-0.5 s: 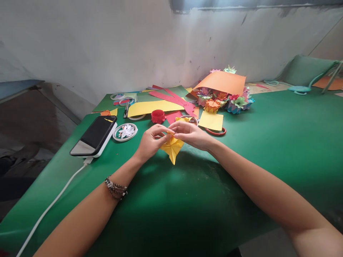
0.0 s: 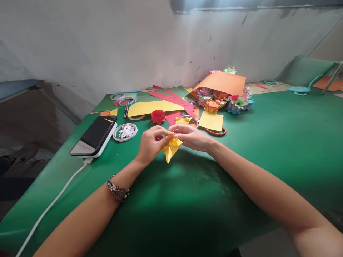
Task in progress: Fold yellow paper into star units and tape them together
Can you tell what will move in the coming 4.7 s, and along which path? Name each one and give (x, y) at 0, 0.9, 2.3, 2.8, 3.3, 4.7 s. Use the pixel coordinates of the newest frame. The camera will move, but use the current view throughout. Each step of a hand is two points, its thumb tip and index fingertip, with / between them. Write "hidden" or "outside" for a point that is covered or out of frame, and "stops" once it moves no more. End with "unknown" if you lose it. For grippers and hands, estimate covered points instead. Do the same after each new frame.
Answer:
left hand: (176, 135)/(173, 138) (177, 137)/(176, 138) (172, 134)/(173, 133) (173, 135)/(171, 135) (172, 137)/(170, 137) (178, 142)/(172, 145)
right hand: (173, 136)/(170, 133) (171, 141)/(171, 135) (171, 135)/(168, 137) (171, 135)/(165, 137) (170, 138)/(166, 139) (170, 138)/(167, 142)

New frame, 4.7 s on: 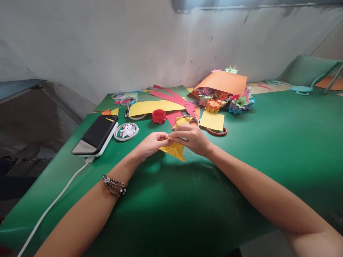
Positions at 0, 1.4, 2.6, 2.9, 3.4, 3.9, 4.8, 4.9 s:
yellow folded paper star unit: (175, 148) (177, 144) (176, 144) (176, 144) (175, 143) (173, 144) (172, 141) (170, 140)
left hand: (179, 141)/(173, 144) (177, 138)/(175, 142) (176, 138)/(170, 142) (177, 138)/(172, 141) (178, 137)/(168, 137) (176, 136)/(167, 136) (170, 129)/(162, 141) (166, 128)/(161, 140)
right hand: (171, 137)/(168, 141) (173, 135)/(173, 135) (172, 133)/(177, 134) (172, 133)/(177, 135) (173, 134)/(175, 133) (172, 134)/(175, 134) (173, 130)/(171, 130) (172, 133)/(171, 133)

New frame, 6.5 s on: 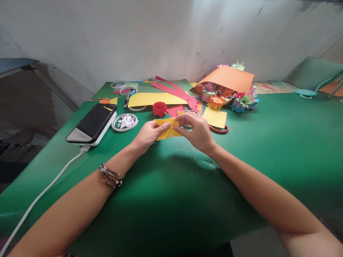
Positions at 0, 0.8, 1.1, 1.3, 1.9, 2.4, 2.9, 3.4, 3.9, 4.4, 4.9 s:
yellow folded paper star unit: (168, 128) (168, 129) (170, 130) (171, 130) (171, 129) (170, 130) (171, 130) (172, 134) stops
left hand: (176, 123)/(175, 124) (177, 124)/(171, 127) (177, 128)/(173, 129) (176, 127)/(173, 127) (175, 127)/(171, 129) (176, 127)/(171, 129) (181, 133)/(176, 128) (182, 134)/(172, 137) (180, 136)/(172, 139) (180, 132)/(176, 131) (183, 134)/(178, 135)
right hand: (174, 127)/(174, 123) (174, 125)/(171, 126) (176, 127)/(177, 128) (177, 125)/(177, 128) (176, 126)/(178, 129) (178, 126)/(177, 126) (178, 127)/(175, 123) (178, 126)/(176, 128) (178, 127)/(171, 128) (178, 129)/(170, 123) (176, 128)/(174, 126)

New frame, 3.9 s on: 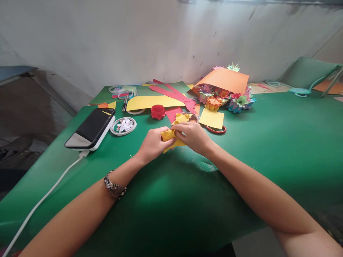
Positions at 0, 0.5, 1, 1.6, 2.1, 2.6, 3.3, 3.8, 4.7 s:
left hand: (178, 139)/(171, 142) (178, 134)/(174, 134) (181, 136)/(176, 137) (181, 137)/(172, 127) (183, 135)/(172, 128) (181, 133)/(170, 127) (180, 129)/(170, 126) (178, 129)/(171, 125) (178, 128)/(171, 130)
right hand: (176, 130)/(170, 131) (176, 131)/(167, 126) (174, 130)/(172, 129) (175, 124)/(168, 124) (173, 125)/(167, 125) (174, 124)/(166, 126) (172, 127)/(165, 125) (174, 125)/(170, 126) (173, 125)/(170, 129)

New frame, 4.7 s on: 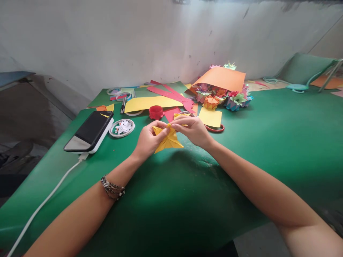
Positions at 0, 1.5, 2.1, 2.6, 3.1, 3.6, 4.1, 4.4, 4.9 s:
yellow folded paper star unit: (168, 138) (171, 134) (172, 141) (171, 143) (171, 146) (171, 146) (172, 144) stops
left hand: (175, 128)/(168, 130) (171, 127)/(170, 127) (168, 131)/(169, 129) (172, 135)/(167, 134) (174, 137)/(164, 137) (173, 139)/(165, 138) (174, 136)/(164, 137) (173, 132)/(167, 131) (173, 133)/(166, 133)
right hand: (170, 125)/(167, 129) (171, 125)/(174, 125) (171, 131)/(173, 130) (168, 133)/(172, 132) (167, 136)/(172, 136) (167, 136)/(172, 135) (166, 133)/(170, 134) stops

